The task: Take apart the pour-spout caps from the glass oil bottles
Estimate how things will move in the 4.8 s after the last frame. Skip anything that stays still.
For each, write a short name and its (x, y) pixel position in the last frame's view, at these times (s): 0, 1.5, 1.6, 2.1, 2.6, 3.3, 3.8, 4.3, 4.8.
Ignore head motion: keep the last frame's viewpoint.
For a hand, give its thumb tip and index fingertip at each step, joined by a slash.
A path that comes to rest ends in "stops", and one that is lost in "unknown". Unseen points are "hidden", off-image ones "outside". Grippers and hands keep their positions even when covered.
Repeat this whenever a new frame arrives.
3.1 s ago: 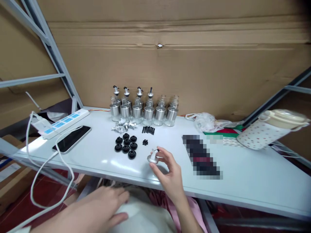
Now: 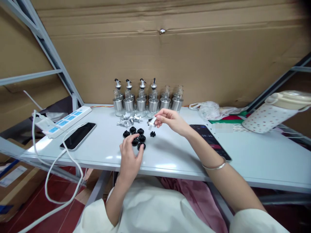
silver pour spout: (152, 122) (167, 104) (165, 106) (162, 106) (161, 112) (158, 112) (155, 115) hidden hidden
round black stopper: (141, 146) (159, 106) (157, 108) (155, 108) (155, 113) (153, 113) (154, 112) (156, 113) (153, 117)
left hand: (140, 144)/(139, 136) (155, 109)/(156, 105) (154, 109)/(154, 104) (154, 113)/(152, 100) (153, 118)/(158, 106) (152, 116)/(155, 108) (157, 114)/(152, 110) (156, 115)/(156, 111) (153, 120)/(151, 120)
right hand: (156, 116)/(156, 118) (173, 102)/(173, 103) (172, 103)/(171, 103) (170, 105)/(169, 105) (168, 108)/(167, 109) (165, 109)/(165, 110) (156, 115)/(155, 111) (158, 115)/(156, 112) (157, 120)/(153, 115)

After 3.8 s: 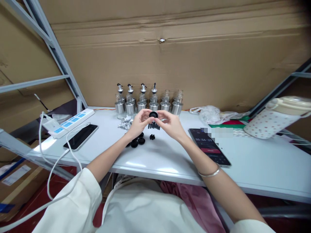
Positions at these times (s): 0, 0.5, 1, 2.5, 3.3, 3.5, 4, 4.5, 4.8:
silver pour spout: (154, 118) hidden hidden (149, 114) (152, 122) stops
round black stopper: (154, 115) (155, 116) (153, 120) (146, 119) (148, 126) stops
small black spout lever: hidden hidden hidden (159, 126) (160, 119) (156, 118) stops
left hand: (155, 118)/(151, 113) (154, 118)/(155, 114) (152, 123)/(150, 123) (147, 121)/(151, 119) (149, 128)/(156, 114) (149, 128)/(155, 111) (149, 128)/(155, 113) stops
right hand: (155, 119)/(154, 114) (157, 119)/(155, 116) (155, 123)/(152, 118) (165, 126)/(159, 126) (160, 123)/(164, 124) (155, 119)/(161, 121) (155, 120)/(162, 121) (154, 122)/(161, 122) (154, 122)/(161, 122)

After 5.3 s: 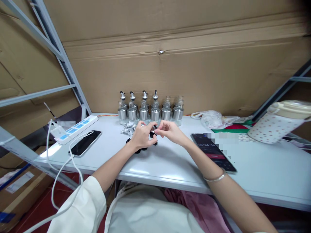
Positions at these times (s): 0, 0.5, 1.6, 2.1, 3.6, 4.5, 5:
silver pour spout: (154, 130) (153, 128) (154, 128) (154, 128) (156, 127) (160, 127) (162, 93)
small black spout lever: (156, 127) (156, 123) (156, 124) (157, 124) (158, 123) (164, 124) hidden
left hand: (154, 136)/(158, 125) (152, 134)/(154, 118) (153, 135)/(156, 120) (153, 135)/(155, 121) (154, 133)/(156, 119) (158, 129)/(161, 119) (147, 119)/(146, 120)
right hand: (154, 131)/(161, 131) (157, 125)/(163, 127) (158, 124)/(158, 123) (159, 125)/(158, 123) (158, 125)/(157, 128) (162, 118)/(158, 123) (156, 94)/(160, 97)

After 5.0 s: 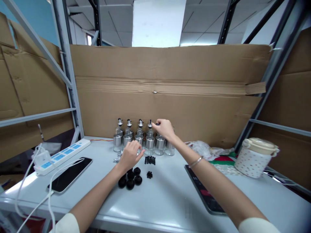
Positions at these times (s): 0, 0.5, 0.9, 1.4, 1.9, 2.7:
silver pour spout: (157, 124) hidden hidden hidden (159, 134) (154, 137)
glass oil bottle with steel sleeve: (161, 135) (161, 134) (162, 121) (154, 159) (153, 159) (150, 155)
left hand: (143, 148)/(142, 149) (141, 150)/(134, 160) (141, 147)/(138, 153) (164, 167)/(158, 154) (158, 171)/(153, 156) (155, 166)/(149, 151)
right hand: (152, 125)/(155, 128) (157, 126)/(160, 124) (165, 109)/(167, 109) (151, 134)/(153, 135) (158, 113)/(154, 125) (154, 118)/(150, 131)

